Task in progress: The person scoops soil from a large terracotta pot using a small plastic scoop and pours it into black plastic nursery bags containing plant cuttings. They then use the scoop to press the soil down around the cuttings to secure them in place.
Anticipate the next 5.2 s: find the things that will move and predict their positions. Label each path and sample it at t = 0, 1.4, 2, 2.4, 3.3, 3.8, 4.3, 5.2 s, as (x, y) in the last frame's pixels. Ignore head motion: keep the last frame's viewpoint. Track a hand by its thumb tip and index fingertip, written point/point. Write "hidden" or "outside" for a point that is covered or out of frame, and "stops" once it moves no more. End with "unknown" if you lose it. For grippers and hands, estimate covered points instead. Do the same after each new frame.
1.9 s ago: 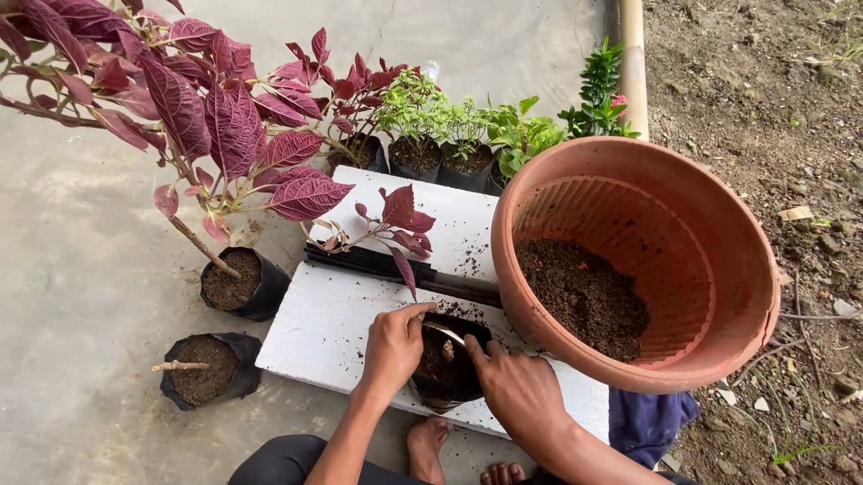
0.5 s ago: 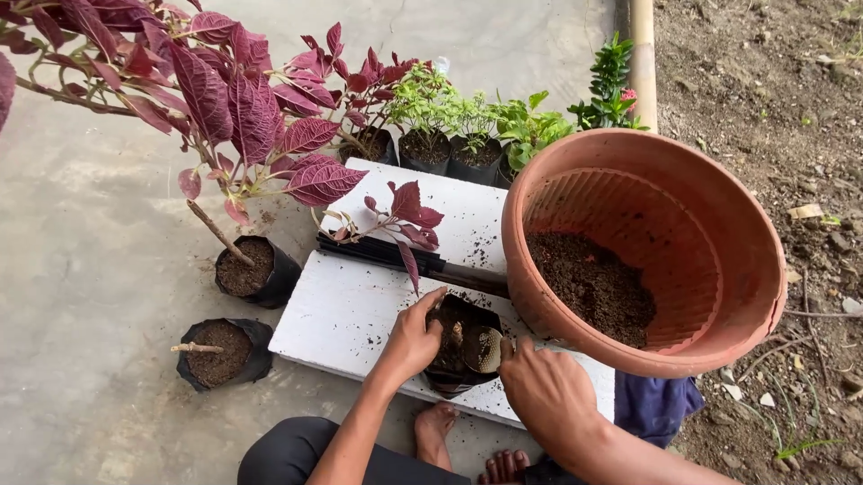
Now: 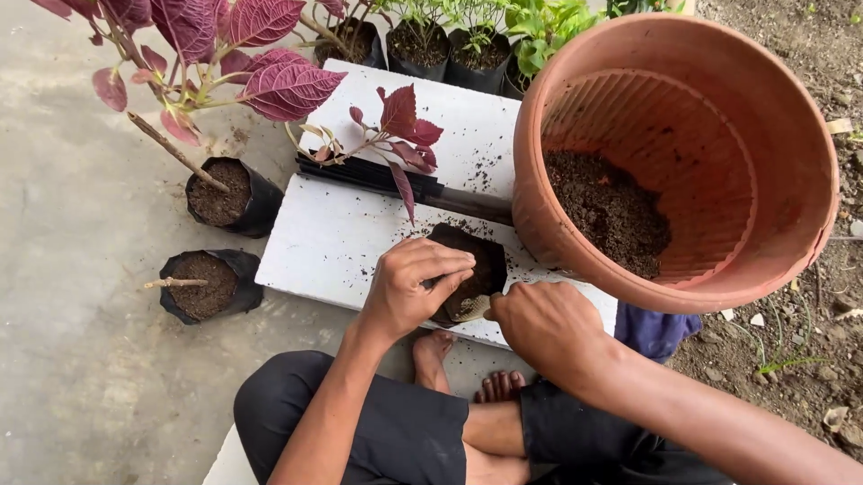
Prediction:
small cream plastic scoop: (483, 309) (481, 259) (491, 307) (462, 296) (473, 252) (501, 268) (648, 192) (578, 235)
left hand: (468, 269)/(476, 267) (468, 262)/(477, 264) (470, 269)/(477, 258) (472, 261)/(481, 263) (469, 262)/(481, 264) (466, 264)/(477, 265) (531, 244)/(531, 191) (563, 235)/(551, 191)
right hand: (516, 303)/(521, 326) (522, 285)/(498, 265) (529, 324)/(526, 309) (500, 313)/(488, 307) (521, 281)/(487, 255) (548, 297)/(514, 263) (680, 206)/(688, 192) (586, 219)/(597, 235)

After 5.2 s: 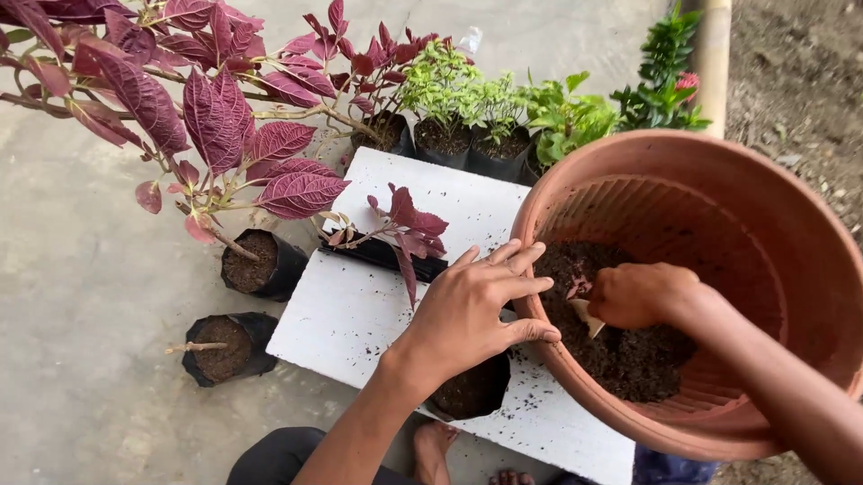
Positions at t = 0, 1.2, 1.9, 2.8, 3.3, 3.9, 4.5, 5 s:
small cream plastic scoop: (591, 317) (606, 240) (621, 260) (616, 262) (610, 261) (631, 294) (565, 365) (503, 368)
left hand: (558, 330)/(550, 283) (549, 321)/(538, 280) (545, 323)/(533, 297) (544, 338)/(536, 317) (544, 335)/(535, 313) (551, 337)/(539, 290) (460, 369)/(470, 363) (450, 369)/(458, 362)
right hand: (597, 303)/(612, 318) (628, 229)/(630, 243) (641, 246)/(639, 272) (622, 252)/(630, 258) (631, 277)/(624, 263) (652, 318)/(624, 312) (594, 401)/(553, 335) (515, 400)/(505, 361)

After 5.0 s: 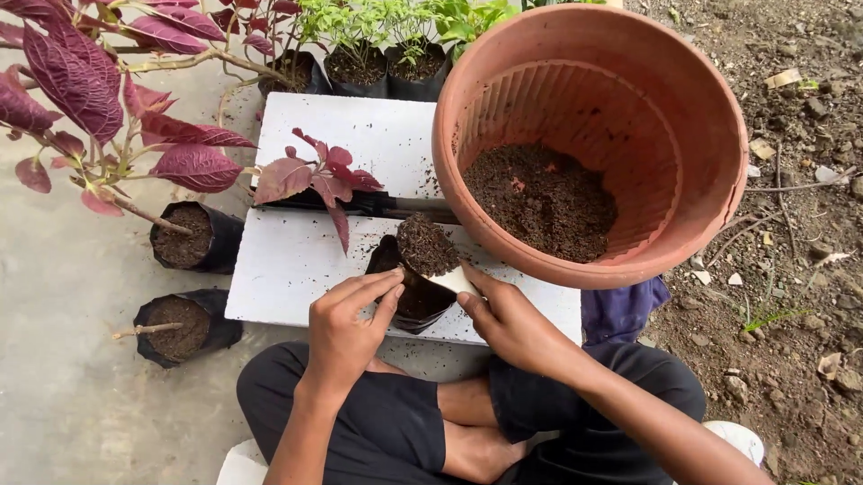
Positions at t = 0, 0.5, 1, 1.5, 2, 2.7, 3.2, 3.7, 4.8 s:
small cream plastic scoop: (452, 276) (443, 259) (451, 259) (444, 258) (445, 270) (435, 259) (434, 259) (441, 271) (434, 263)
left hand: (398, 286)/(404, 277) (397, 279)/(401, 272) (391, 272)/(389, 239) (381, 267)/(392, 255) (394, 256)/(396, 249) (382, 247)/(395, 233) (411, 266)/(421, 261) stops
right hand: (466, 300)/(453, 271) (492, 304)/(456, 257) (504, 310)/(471, 250) (488, 287)/(452, 260) (497, 303)/(462, 268) (489, 291)/(453, 256) (487, 277)/(451, 251) (484, 287)/(457, 258) (465, 269)/(435, 250)

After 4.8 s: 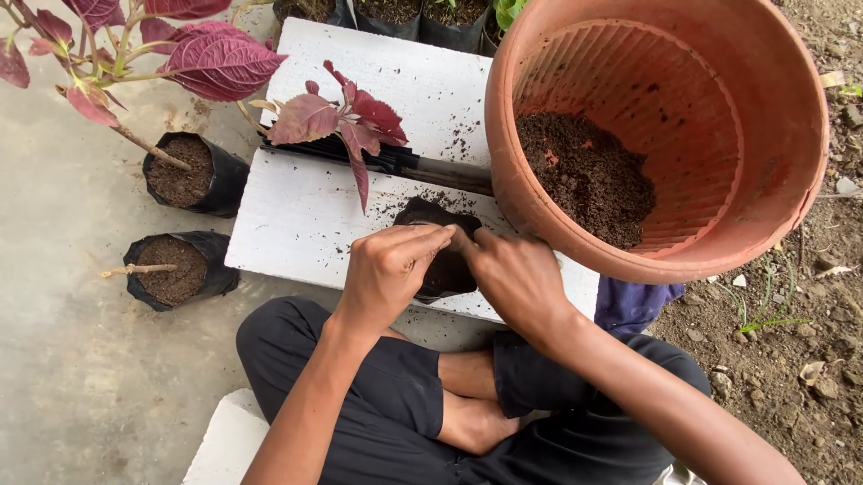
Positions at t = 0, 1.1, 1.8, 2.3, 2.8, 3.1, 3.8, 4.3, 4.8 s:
small cream plastic scoop: (461, 240) (453, 226) (457, 231) (453, 230) (458, 228) (459, 248) (596, 141) (546, 167) (537, 186)
left hand: (443, 238)/(459, 232) (439, 233)/(455, 233) (528, 347)/(518, 364) (501, 349)/(504, 352) (402, 301)/(415, 277) (407, 243)/(410, 199) (543, 75)/(511, 15) (524, 98)/(510, 32) (525, 100)/(514, 31)
right hand: (496, 251)/(463, 225) (491, 254)/(467, 220) (490, 252)/(473, 218) (487, 253)/(471, 219) (500, 272)/(475, 221) (498, 279)/(479, 228) (629, 163)/(632, 142) (556, 170)/(562, 174) (545, 175)/(558, 180)

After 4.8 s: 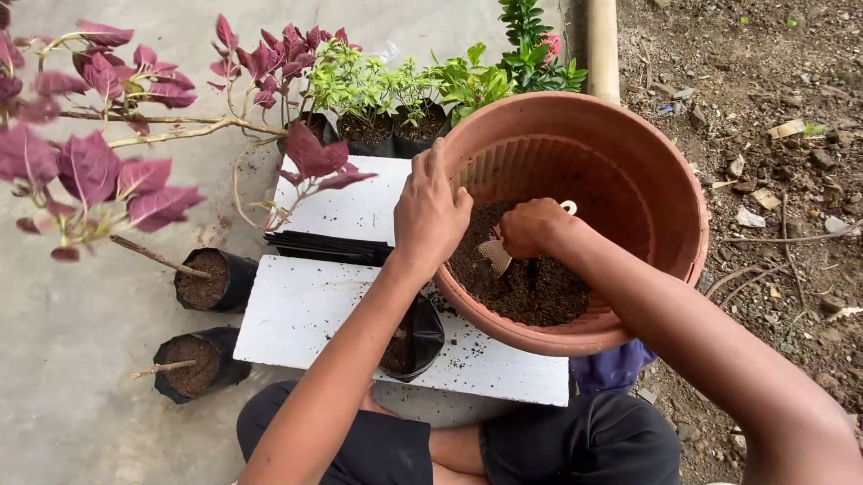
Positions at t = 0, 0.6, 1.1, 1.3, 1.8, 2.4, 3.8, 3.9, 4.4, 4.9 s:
small cream plastic scoop: (504, 251) (503, 251) (513, 213) (516, 207) (521, 205) (503, 213) (533, 202) (543, 205) (472, 325) (464, 329)
left hand: (457, 192)/(439, 142) (455, 193)/(438, 145) (457, 190)/(440, 146) (455, 188)/(442, 145) (456, 186)/(446, 146) (451, 187)/(442, 145) (403, 303)/(404, 271) (408, 334)/(404, 299) (395, 328)/(400, 309) (395, 330)/(396, 310)
right hand: (508, 241)/(524, 243) (496, 239)/(510, 241) (522, 199)/(530, 203) (525, 193)/(534, 196) (533, 190)/(547, 193) (512, 207)/(517, 207) (555, 201)/(541, 208) (567, 213)/(543, 202) (488, 348)/(465, 309) (474, 354)/(468, 312)

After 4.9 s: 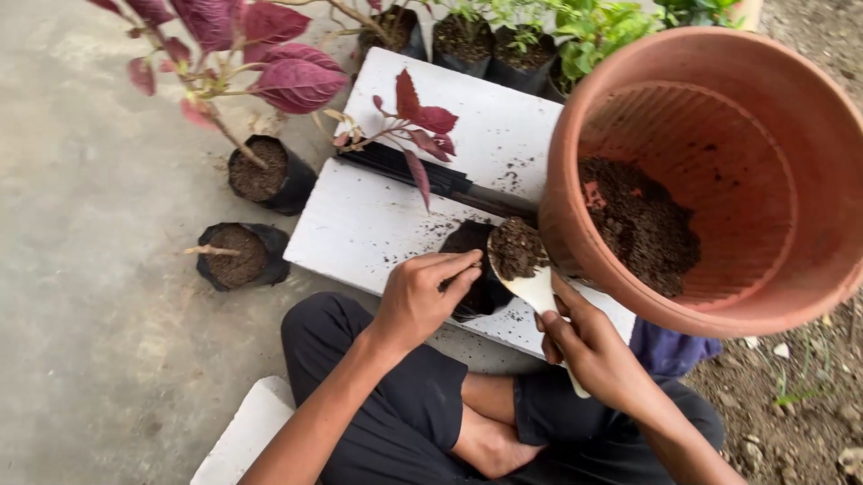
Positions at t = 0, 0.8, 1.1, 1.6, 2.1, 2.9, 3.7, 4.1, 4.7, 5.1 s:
small cream plastic scoop: (537, 290) (544, 286) (541, 284) (525, 270) (515, 266) (504, 253) (545, 261) (645, 179) (614, 184) (579, 190)
left hand: (474, 273)/(479, 252) (527, 350)/(512, 314) (532, 349)/(524, 306) (457, 238)/(450, 210) (489, 216)/(497, 198) (482, 262)/(488, 256) (486, 250)/(491, 225) (629, 152)/(644, 135) (590, 131)/(592, 73) (586, 133)/(592, 76)
right hand: (547, 317)/(542, 274) (552, 312)/(554, 270) (556, 324)/(554, 261) (557, 313)/(545, 254) (549, 313)/(538, 246) (550, 294)/(520, 239) (577, 308)/(569, 244) (671, 195)/(669, 185) (630, 186)/(625, 190) (603, 194)/(601, 205)

